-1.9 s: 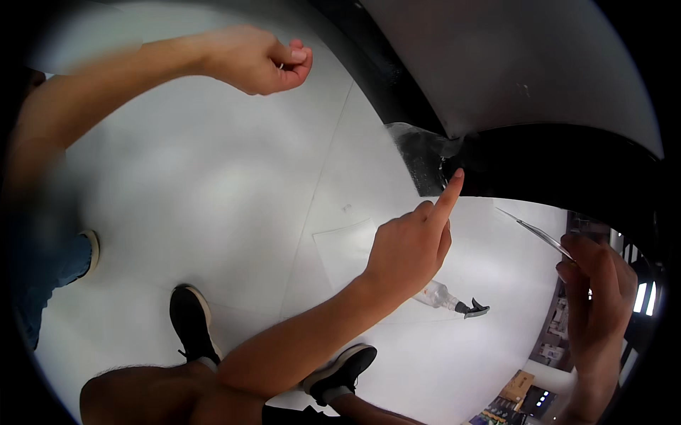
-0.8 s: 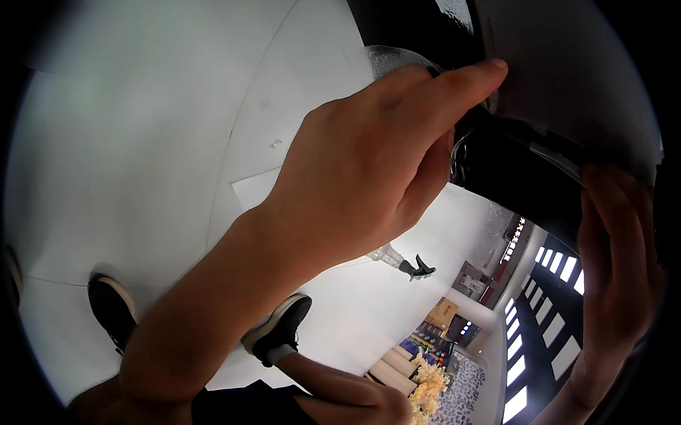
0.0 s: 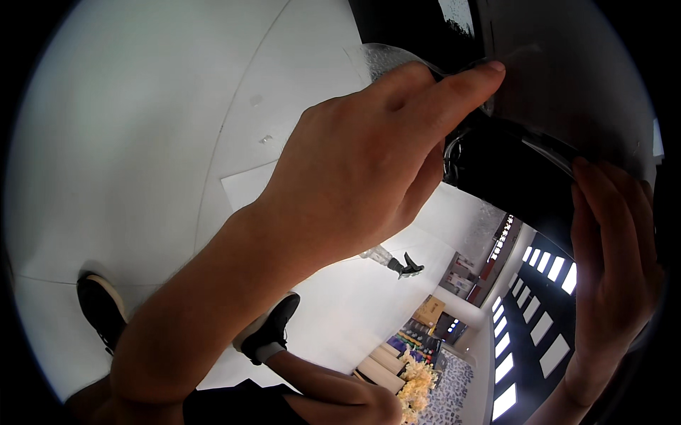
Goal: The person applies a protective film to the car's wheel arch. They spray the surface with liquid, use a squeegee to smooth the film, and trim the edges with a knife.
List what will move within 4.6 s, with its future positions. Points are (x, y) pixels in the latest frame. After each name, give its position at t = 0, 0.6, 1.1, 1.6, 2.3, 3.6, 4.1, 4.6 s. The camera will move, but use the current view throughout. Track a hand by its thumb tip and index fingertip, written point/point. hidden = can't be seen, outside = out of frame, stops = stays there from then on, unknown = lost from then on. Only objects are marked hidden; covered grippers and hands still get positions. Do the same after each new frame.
metal utility knife with yellow slider: (561, 163) (560, 159) (562, 153) (563, 154) (576, 156) (582, 172) (577, 184) (541, 198)
small clear film piece: hidden hidden hidden hidden hidden hidden (526, 135) (501, 147)
left hand: (432, 142)/(480, 85) (430, 149)/(478, 84) (426, 121)/(476, 71) (434, 118)/(482, 73) (439, 127)/(484, 93) (474, 137)/(507, 118) (478, 134)/(510, 123) (469, 142)/(490, 140)
right hand: (587, 207)/(582, 176) (588, 203)/(581, 171) (592, 195)/(583, 165) (596, 196)/(584, 168) (599, 197)/(587, 163) (605, 207)/(597, 175) (602, 230)/(597, 194) (558, 235)/(566, 210)

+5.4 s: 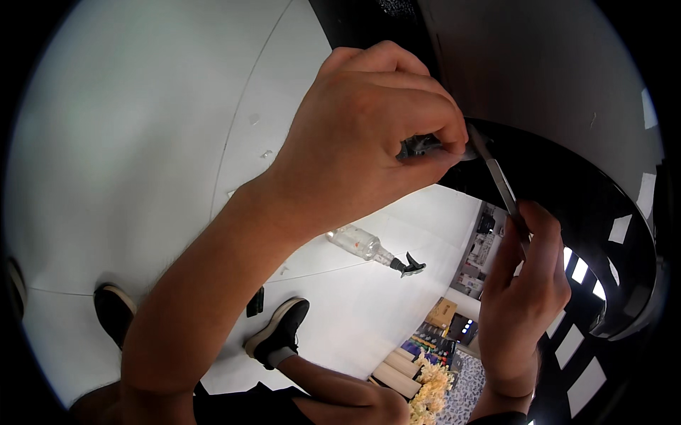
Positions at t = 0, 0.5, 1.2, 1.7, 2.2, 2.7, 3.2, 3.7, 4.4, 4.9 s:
metal utility knife with yellow slider: (508, 197) (531, 228) (478, 235) (449, 218) (460, 217) (352, 235) (416, 267) (431, 233) (450, 208) (451, 204)
small clear film piece: (466, 151) (472, 143) hidden hidden (357, 65) (232, 71) (164, 90) stops
left hand: (440, 154)/(445, 151) (440, 153)/(445, 149) (446, 123)/(456, 124) (439, 108)/(455, 111) (345, 36)/(340, 32) (184, 80)/(171, 60) (417, 164)/(454, 124) (356, 109)/(325, 82) (465, 146)/(426, 130) (463, 140)/(426, 132)
right hand: (514, 223)/(524, 206) (524, 256)/(541, 236) (464, 179)/(434, 181) (449, 160)/(444, 128) (464, 163)/(450, 131) (347, 240)/(358, 219) (400, 286)/(417, 248) (408, 264)/(427, 242) (441, 249)/(465, 212) (443, 248)/(467, 210)

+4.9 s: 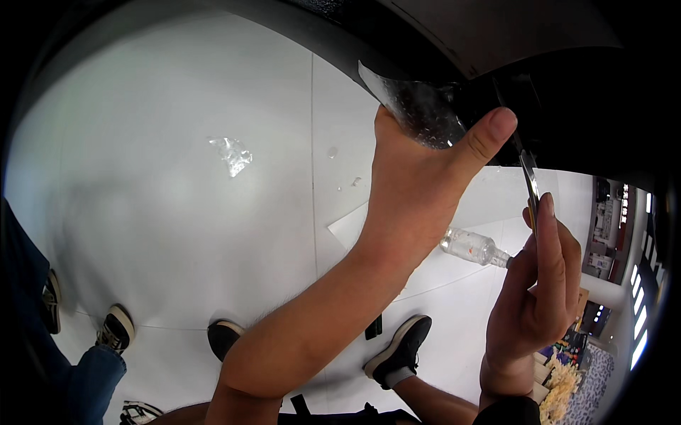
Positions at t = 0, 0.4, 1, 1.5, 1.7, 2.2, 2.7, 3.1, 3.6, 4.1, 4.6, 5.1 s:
metal utility knife with yellow slider: (531, 189) (530, 190) (532, 196) (535, 206) (536, 210) (541, 217) (541, 221) (542, 221) (541, 222) (542, 225) (542, 230) (541, 241)
large wet clear film piece: (419, 113) (421, 117) (421, 129) (424, 132) (423, 133) (424, 138) (427, 148) (444, 159) (452, 164) (453, 165) (452, 167) (459, 171)
left hand: (505, 106)/(474, 114) (508, 112)/(475, 118) (472, 140)/(439, 135) (470, 155)/(429, 142) (473, 166)/(415, 151) (478, 183)/(410, 170) (466, 194)/(438, 200) (482, 206)/(499, 204) (487, 201)/(501, 200) (489, 203)/(499, 206) (488, 205)/(495, 209) (490, 205)/(492, 219)
right hand: (535, 245)/(547, 192) (535, 244)/(538, 199) (535, 250)/(544, 203) (536, 261)/(549, 213) (537, 265)/(550, 217) (540, 275)/(553, 229) (539, 270)/(554, 230) (543, 262)/(555, 230) (540, 260)/(555, 228) (540, 261)/(556, 231) (540, 264)/(556, 236) (537, 285)/(552, 252)

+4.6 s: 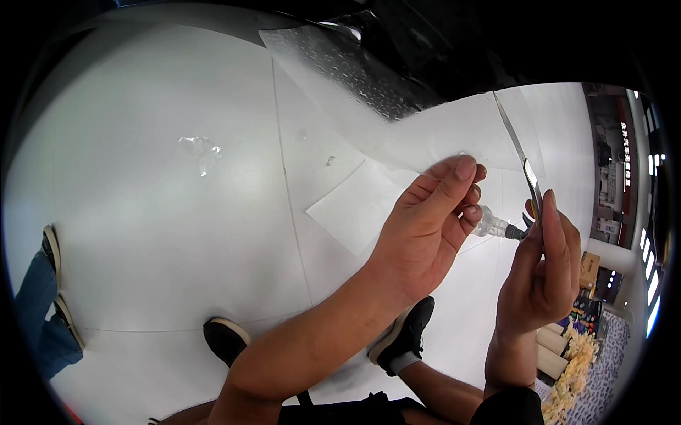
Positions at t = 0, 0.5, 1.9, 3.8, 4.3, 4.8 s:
metal utility knife with yellow slider: (532, 185) (534, 200) (604, 156) (452, 148) (447, 119) (450, 122)
large wet clear film piece: (385, 115) (391, 115) (362, 91) (317, 62) (318, 57) (320, 51)
left hand: (456, 160)/(467, 164) (459, 159)/(464, 177) (461, 96)/(469, 114) (377, 31)/(306, 47) (370, 38)/(288, 51) (382, 37)/(294, 51)
right hand: (536, 228)/(550, 191) (536, 253)/(549, 212) (543, 81)/(522, 94) (444, 194)/(454, 147) (444, 172)/(452, 120) (447, 175)/(454, 121)

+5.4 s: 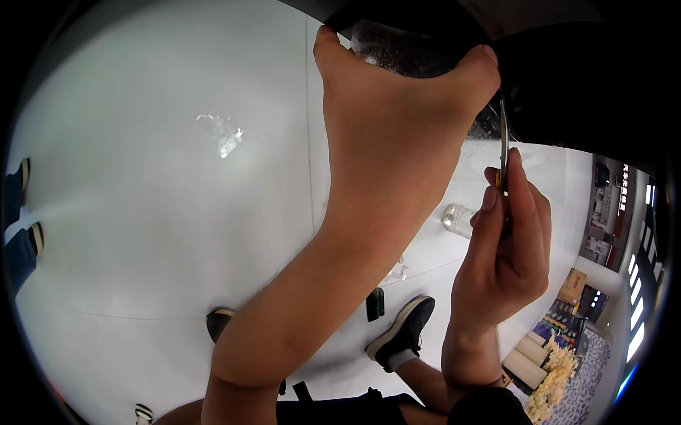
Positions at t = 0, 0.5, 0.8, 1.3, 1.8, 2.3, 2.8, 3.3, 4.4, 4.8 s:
metal utility knife with yellow slider: (504, 155) (505, 153) (503, 157) (502, 173) (502, 183) (502, 190) (517, 192) (529, 189) (542, 199) (563, 220)
large wet clear film piece: (406, 55) (407, 57) (415, 75) (430, 98) (434, 104) (436, 111) (444, 122) (447, 131) (449, 140) (456, 140)
left hand: (492, 66)/(371, 45) (483, 72)/(362, 58) (481, 84)/(356, 71) (494, 119)/(348, 65) (492, 126)/(344, 71) (489, 126)/(343, 80) (496, 137)/(374, 99) (480, 161)/(413, 131) (471, 170)/(412, 145) (466, 171)/(418, 145)
right hand: (494, 193)/(511, 154) (492, 195)/(511, 151) (489, 197)/(509, 154) (485, 208)/(502, 167) (484, 217)/(505, 183) (483, 223)/(504, 189) (508, 219)/(526, 185) (525, 210)/(536, 180) (539, 217)/(547, 193) (554, 234)/(560, 219)

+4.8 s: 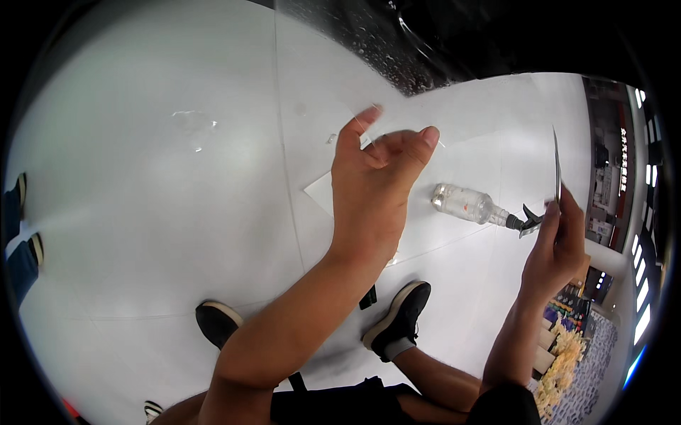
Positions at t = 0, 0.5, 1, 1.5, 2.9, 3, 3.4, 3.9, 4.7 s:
metal utility knife with yellow slider: (559, 186) (557, 144) (553, 129) (506, 161) (496, 268) (532, 268) (566, 305) (551, 141) (504, 106)
large wet clear film piece: (399, 87) (395, 76) (251, 3) (168, 98) (192, 135) stops
left hand: (430, 131)/(382, 114) (445, 137)/(457, 144) (207, 14)/(212, 14) (176, 109)/(184, 117) outside outside outside outside outside
right hand: (551, 203)/(556, 186) (510, 112)/(497, 96) (517, 101)/(507, 89) (487, 170)/(496, 151) (515, 288)/(497, 265) (532, 324)/(532, 266) (597, 361)/(560, 310) (539, 168)/(551, 117) (455, 109)/(496, 96)

